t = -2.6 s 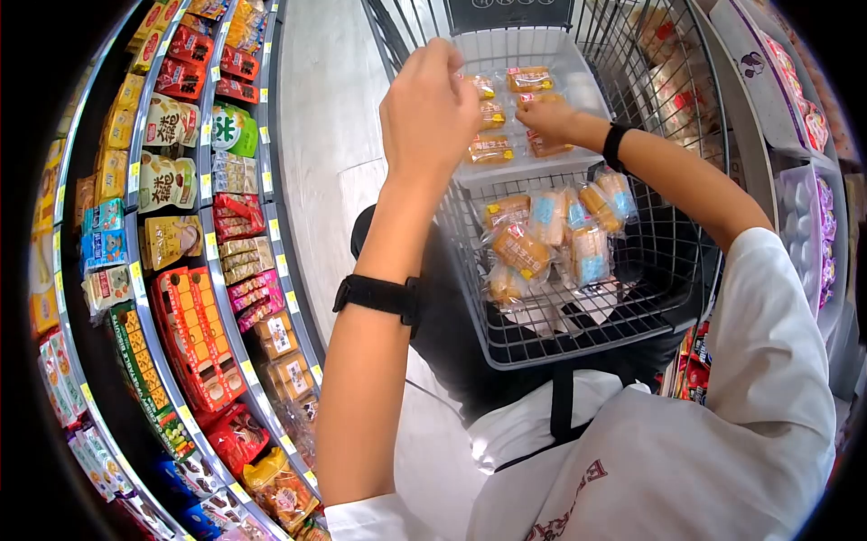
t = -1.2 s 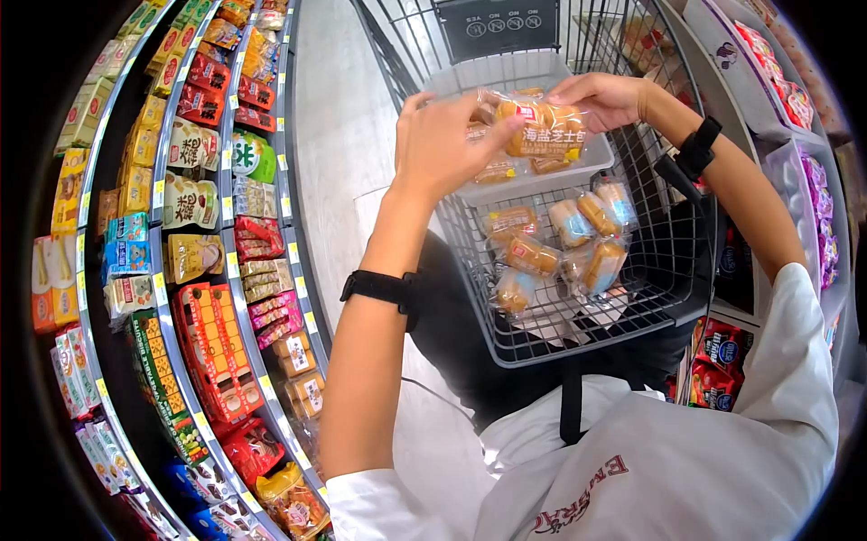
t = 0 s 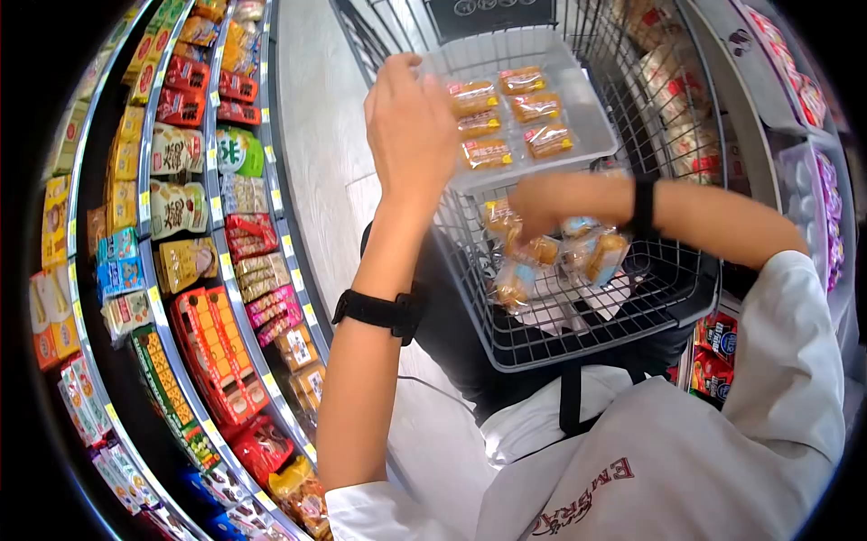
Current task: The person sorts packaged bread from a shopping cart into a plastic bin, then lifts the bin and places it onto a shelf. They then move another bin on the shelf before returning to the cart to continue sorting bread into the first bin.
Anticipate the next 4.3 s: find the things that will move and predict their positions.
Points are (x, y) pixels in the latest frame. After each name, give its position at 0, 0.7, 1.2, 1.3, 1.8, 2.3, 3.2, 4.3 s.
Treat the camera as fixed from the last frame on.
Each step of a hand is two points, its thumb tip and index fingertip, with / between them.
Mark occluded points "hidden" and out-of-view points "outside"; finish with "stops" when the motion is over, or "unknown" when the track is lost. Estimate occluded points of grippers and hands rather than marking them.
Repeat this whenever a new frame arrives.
packaged bread bun: (534, 249) (471, 112) (485, 131) stops
packaged bread bun: (501, 215) (501, 215) (501, 215) (502, 217) (558, 208) (471, 66) (525, 81) hidden
packaged bread bun: (606, 257) (606, 257) (606, 257) (606, 257) (606, 257) (606, 257) (606, 257) (529, 190)
left hand: (432, 76)/(418, 60) (423, 82)/(421, 58) (424, 89)/(422, 55) (427, 94)/(421, 59) (436, 93)/(441, 89) (485, 103)/(446, 61) (469, 87)/(447, 59) (452, 99)/(478, 81)
right hand: (528, 239)/(537, 220) (487, 120)/(474, 93) (529, 231)/(519, 214) (514, 227)/(506, 210) (546, 219)/(536, 162) (497, 78)/(505, 47) (540, 85)/(530, 72) (575, 150)/(552, 154)

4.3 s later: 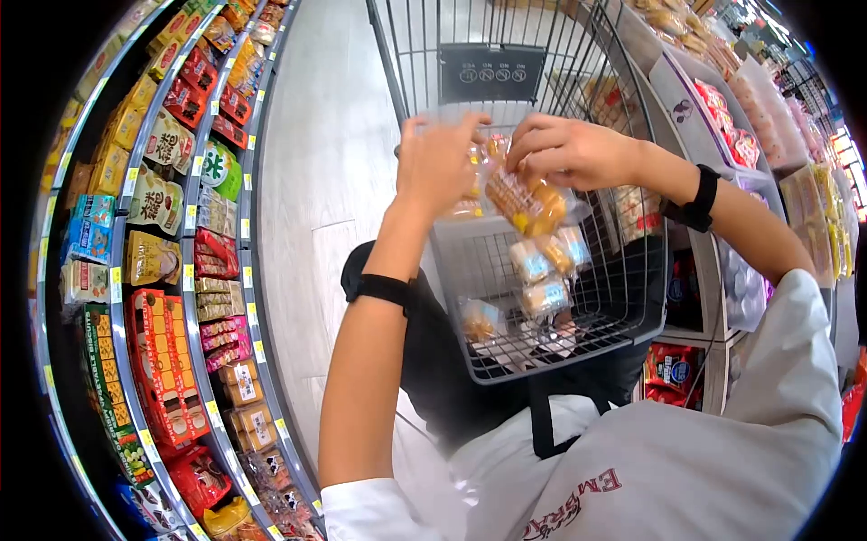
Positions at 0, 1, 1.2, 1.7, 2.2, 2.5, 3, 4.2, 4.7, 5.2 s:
packaged bread bun: (526, 199) (491, 149) (504, 170) (513, 172) stops
packaged bread bun: (481, 322) (481, 322) (481, 322) (478, 321) (527, 228) (515, 196) (478, 162) (470, 206) stops
packaged bread bun: (554, 253) (554, 253) (554, 253) (554, 253) (554, 253) (554, 253) (554, 253) (565, 240) (517, 200) (521, 196)
left hand: (468, 136)/(488, 127) (465, 128)/(450, 113) (456, 135)/(451, 117) (454, 137)/(455, 124) (482, 132)/(478, 130) (510, 163)/(483, 156) (478, 127)/(457, 113) (460, 136)/(457, 128) stops
right hand: (554, 181)/(539, 181) (495, 156)/(494, 117) (518, 178)/(506, 149) (500, 319)/(461, 302) (522, 194)/(499, 203) (510, 155)/(483, 168) (492, 180)/(487, 148) (578, 231)/(560, 219) (525, 192)/(524, 186) (498, 249)/(513, 222)

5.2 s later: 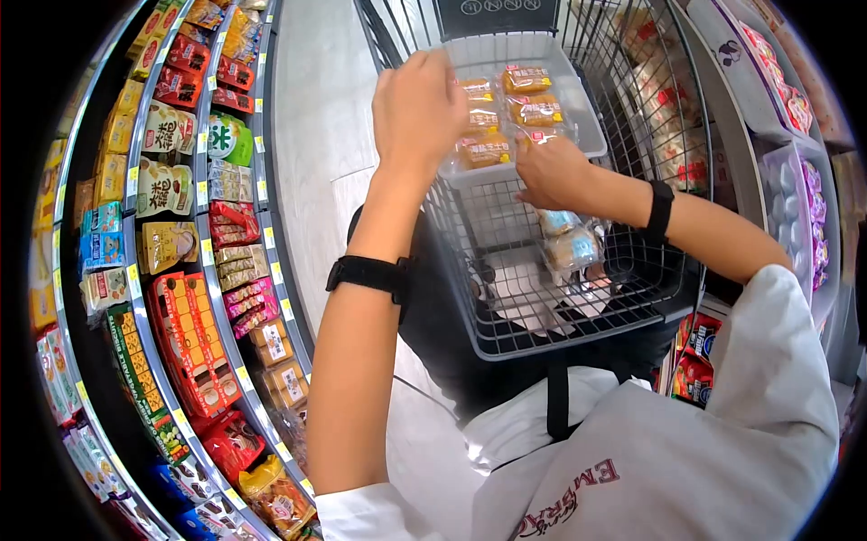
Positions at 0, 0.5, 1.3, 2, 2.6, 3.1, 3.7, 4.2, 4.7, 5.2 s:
packaged bread bun: (558, 220) (549, 241) (481, 46) (467, 69) stops
packaged bread bun: (574, 250) (574, 250) (574, 250) (574, 250) (553, 171) (524, 130) (486, 59) (512, 45) (508, 61) (532, 64)
left hand: (450, 81)/(445, 75) (475, 85)/(464, 79) (423, 79)/(446, 51) (429, 68)/(448, 56) (466, 107)/(481, 82) (498, 115)/(475, 103) (500, 93)/(451, 48) (452, 74)/(435, 37) (436, 77)/(444, 49) (433, 77)/(445, 60)
right hand: (515, 201)/(533, 169) (561, 245)/(561, 229) (477, 51)/(482, 27) (588, 233)/(584, 198) (560, 163)/(520, 154) (523, 79)/(482, 93) (494, 72)/(480, 19) (519, 50)/(513, 18) (522, 51)/(518, 45) (604, 185)/(612, 175)

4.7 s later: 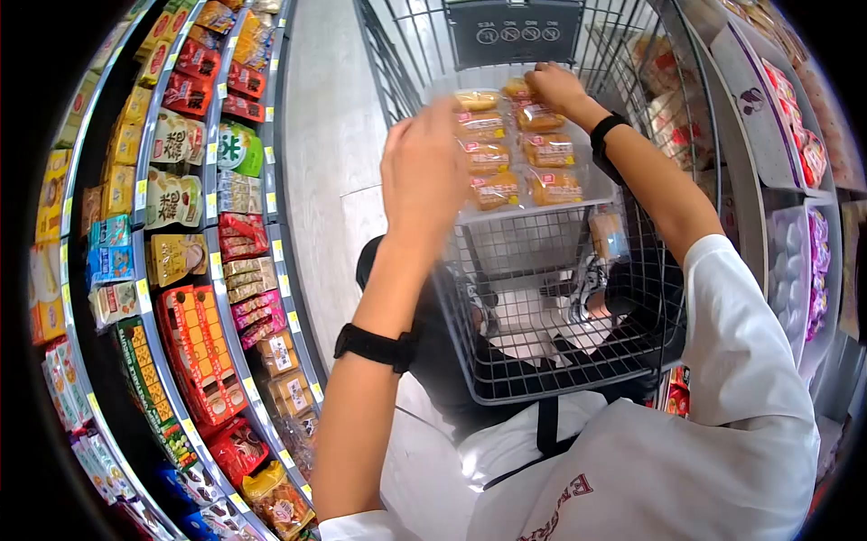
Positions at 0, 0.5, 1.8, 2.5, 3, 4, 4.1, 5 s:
translucent plastic bin: (522, 146) (522, 146) (522, 146) (517, 148) (529, 156) (593, 218) (621, 238) (803, 456)
wire shopping cart: (545, 227) (545, 227) (545, 227) (545, 227) (545, 227) (533, 89) (542, 74) (506, 113)
packaged bread bun: (522, 89) (546, 93) (546, 93) (546, 93) (546, 93) (546, 93) (546, 93) hidden
packaged bread bun: (608, 235) (607, 238) (501, 115) (486, 130) (486, 130) (486, 130) (486, 130) hidden
left hand: (448, 137)/(457, 107) (444, 139)/(457, 121) (435, 148)/(454, 114) (442, 149)/(460, 125) (440, 146)/(455, 131) (402, 120)/(381, 101) (408, 130)/(386, 100) (356, 137)/(339, 107)
right hand: (537, 84)/(533, 77) (610, 230)/(619, 219) (505, 126)/(513, 94) (592, 162)/(594, 167) (595, 202)/(586, 200) (706, 338)/(686, 325) (730, 381)/(711, 357) outside/(752, 539)

